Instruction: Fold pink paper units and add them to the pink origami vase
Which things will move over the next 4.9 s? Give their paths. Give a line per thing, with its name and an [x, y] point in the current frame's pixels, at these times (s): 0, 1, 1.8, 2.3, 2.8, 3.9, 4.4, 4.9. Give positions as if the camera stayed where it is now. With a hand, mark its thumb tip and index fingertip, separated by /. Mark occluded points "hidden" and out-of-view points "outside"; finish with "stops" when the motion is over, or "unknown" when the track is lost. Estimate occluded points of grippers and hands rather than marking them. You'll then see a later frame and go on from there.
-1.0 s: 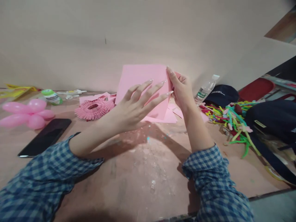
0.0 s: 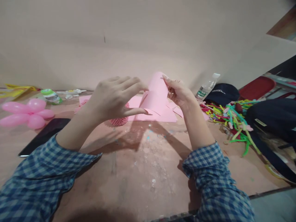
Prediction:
pink paper sheet: [155, 94] [141, 125] [142, 129] [143, 125] [139, 162] [141, 163] [141, 166] [139, 159]
left hand: [149, 112]/[144, 92] [124, 91]/[119, 57] [141, 106]/[134, 112] [137, 106]/[125, 109] [132, 133]/[130, 130] [132, 172]/[137, 142] [133, 176]/[135, 144] [145, 163]/[134, 134]
right hand: [157, 75]/[163, 86] [161, 96]/[159, 96] [149, 101]/[151, 104] [150, 98]/[150, 101] [147, 126]/[145, 123] [147, 159]/[144, 138] [147, 162]/[142, 141] [143, 152]/[142, 133]

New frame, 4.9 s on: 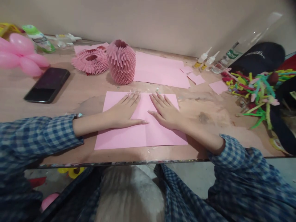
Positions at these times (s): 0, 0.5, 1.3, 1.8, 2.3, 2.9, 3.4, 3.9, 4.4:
pink paper sheet: [143, 120] [145, 122] [143, 117] [164, 118] [165, 118] [152, 110] [139, 111] [137, 116] [134, 125]
left hand: [149, 122]/[139, 96] [149, 124]/[138, 96] [147, 136]/[142, 102] [146, 139]/[137, 103] [140, 139]/[134, 104] [145, 110]/[143, 91] [120, 98]/[130, 96] [119, 113]/[121, 108] [127, 115]/[129, 113]
right hand: [148, 112]/[148, 97] [148, 113]/[151, 97] [145, 115]/[146, 99] [149, 115]/[150, 100] [152, 135]/[151, 100] [144, 103]/[141, 87] [147, 126]/[141, 97] [143, 114]/[147, 100] [144, 119]/[142, 117]

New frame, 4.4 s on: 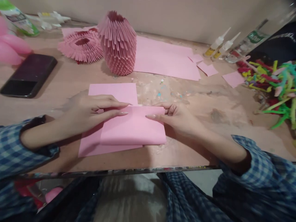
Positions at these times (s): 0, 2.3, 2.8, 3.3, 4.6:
right hand: [147, 118]/[144, 115] [151, 113]/[150, 116] [151, 110]/[152, 114] [153, 110]/[155, 114] [150, 113]/[145, 109]

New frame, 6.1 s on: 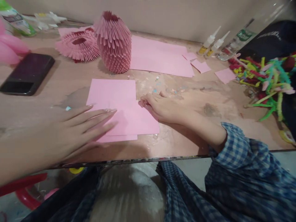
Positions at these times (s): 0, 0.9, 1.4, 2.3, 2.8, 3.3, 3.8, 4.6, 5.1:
pink paper sheet: [130, 118] [129, 118] [131, 115] [133, 107] [134, 113] [126, 106] [129, 105] [138, 91] [144, 83]
left hand: [96, 140]/[118, 126] [132, 116]/[138, 117] [123, 110]/[132, 112] [124, 98]/[121, 107] [128, 104]/[124, 114] [115, 89]/[120, 94] [120, 99]/[126, 70] [103, 74]/[104, 72] [109, 93]/[116, 74]
right hand: [143, 104]/[142, 105] [143, 117]/[144, 120] [146, 110]/[147, 113] [145, 102]/[139, 99] [147, 104]/[146, 108] [173, 79]/[177, 88] [144, 106]/[143, 101] [152, 100]/[158, 96] [169, 66]/[171, 87]

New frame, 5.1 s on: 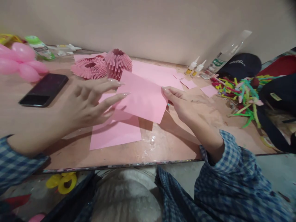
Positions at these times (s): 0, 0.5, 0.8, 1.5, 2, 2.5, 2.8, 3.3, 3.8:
pink paper sheet: [142, 97] [134, 105] [134, 106] [135, 115] [131, 113] [133, 128] [132, 134] [132, 133] [127, 123]
left hand: [114, 105]/[121, 91] [115, 105]/[96, 106] [110, 98]/[93, 107] [126, 126]/[133, 96] [115, 113]/[125, 109] [125, 111]/[119, 122] [132, 121]/[130, 126] [131, 119]/[129, 124] [126, 109]/[125, 113]
right hand: [161, 86]/[164, 100] [156, 109]/[149, 104] [149, 120]/[142, 120] [144, 108]/[142, 109] [150, 106]/[155, 94] [145, 110]/[149, 115] [143, 120]/[139, 122] [143, 118]/[141, 119] [158, 103]/[156, 103]

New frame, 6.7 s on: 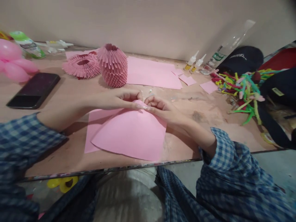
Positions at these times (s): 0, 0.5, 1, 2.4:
pink paper sheet: [134, 132] [137, 130] [144, 122] [144, 117]
right hand: [142, 108]/[143, 109] [142, 106]/[143, 108] [152, 99]/[149, 92] [144, 112]/[144, 97]

